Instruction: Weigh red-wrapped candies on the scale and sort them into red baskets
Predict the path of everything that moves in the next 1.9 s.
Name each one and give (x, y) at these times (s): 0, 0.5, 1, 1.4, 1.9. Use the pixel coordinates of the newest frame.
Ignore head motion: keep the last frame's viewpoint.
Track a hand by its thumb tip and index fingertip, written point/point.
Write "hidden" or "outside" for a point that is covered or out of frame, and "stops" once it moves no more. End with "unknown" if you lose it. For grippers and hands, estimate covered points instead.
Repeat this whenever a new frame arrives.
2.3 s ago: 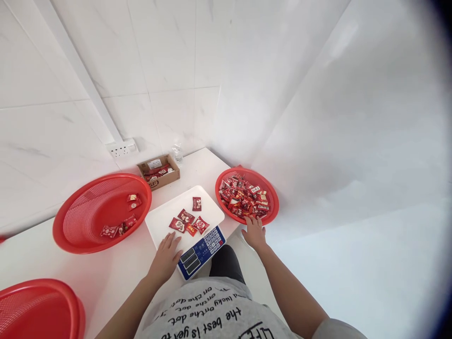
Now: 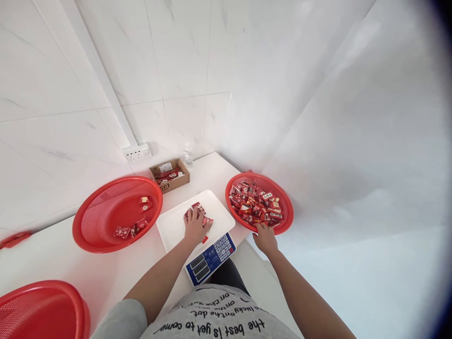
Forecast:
left hand: (210, 221)/(204, 212) (209, 227)/(207, 214) (204, 225)/(199, 210) (195, 231)/(189, 218) (195, 234)/(189, 222)
right hand: (256, 233)/(255, 225) (255, 233)/(255, 225) (254, 235)/(255, 224) (248, 225)/(250, 228) unknown

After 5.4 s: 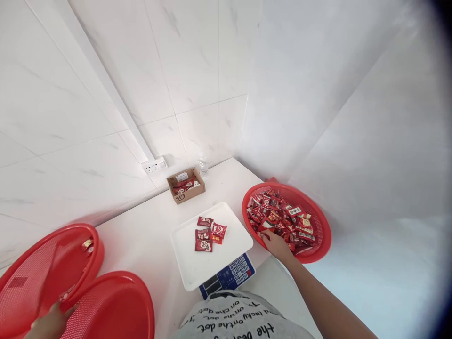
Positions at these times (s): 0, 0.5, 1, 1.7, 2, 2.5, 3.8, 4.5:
red plastic basket: (109, 313) (121, 262) (126, 241) (141, 228) stops
bunch of red-wrapped candies: (209, 234) (209, 234) (209, 234) (209, 234) (212, 229) (211, 231) (156, 231) (156, 231)
right hand: (262, 234)/(260, 234) (262, 234)/(260, 235) (262, 234)/(260, 234) (261, 234)/(259, 234) (261, 234)/(260, 234) (262, 234)/(260, 234) (261, 236)/(261, 229) (251, 225)/(251, 214)

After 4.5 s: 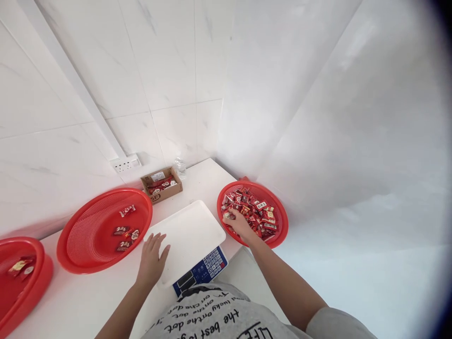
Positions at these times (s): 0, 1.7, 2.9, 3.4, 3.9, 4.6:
bunch of red and orange wrapped candies: hidden hidden (212, 222) (205, 226) (191, 243) (191, 237)
left hand: (166, 246)/(165, 237) (176, 258)/(176, 242) (176, 258)/(177, 244) (178, 260)/(175, 241) (184, 254)/(178, 236) (206, 247)/(202, 229)
right hand: (223, 219)/(224, 210) (230, 230)/(231, 225) (211, 213)/(210, 216) (205, 219)/(206, 219) (206, 225)/(205, 225) (235, 226)/(234, 221)

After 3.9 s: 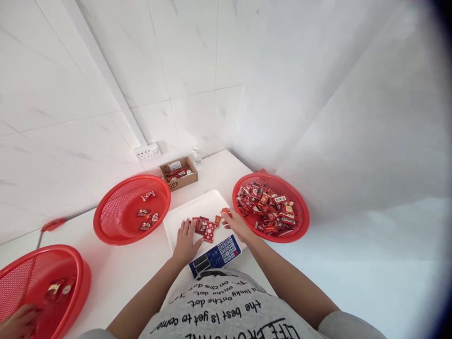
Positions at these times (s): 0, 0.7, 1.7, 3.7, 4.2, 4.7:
red plastic basket: (40, 297) (40, 297) (40, 297) (40, 297) (64, 241) (97, 224)
red plastic basket: (132, 210) (132, 210) (132, 210) (111, 243) (60, 325) (60, 325)
bunch of red-wrapped candies: (148, 216) (148, 216) (148, 216) (115, 252) (80, 299) (80, 299)
bunch of red and orange wrapped candies: (207, 228) (207, 223) (201, 228) (193, 234) stops
left hand: (200, 237)/(195, 220) (221, 233)/(218, 216) (210, 232)/(209, 219) (71, 257)/(56, 257) (81, 274)/(90, 254) (119, 250)/(120, 241)
right hand: (222, 213)/(221, 212) (251, 217)/(250, 211) stops

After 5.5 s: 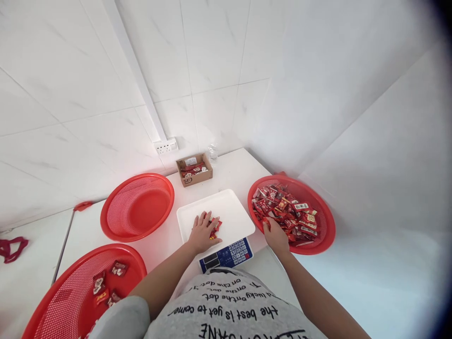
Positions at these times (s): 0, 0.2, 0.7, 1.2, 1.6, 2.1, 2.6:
red plastic basket: (86, 297) (86, 297) (86, 297) (86, 297) (86, 297) (86, 297) (62, 310)
bunch of red-wrapped candies: (107, 284) (107, 284) (107, 284) (107, 284) (107, 284) (107, 284) (84, 296)
bunch of red and orange wrapped candies: (210, 229) (212, 225) (181, 210) (142, 215) stops
left hand: (221, 241)/(218, 219) (219, 228)/(219, 220) (186, 203)/(185, 199) (156, 199)/(149, 196) (220, 235)/(225, 227) (169, 211)/(161, 201) (120, 266)/(102, 258)

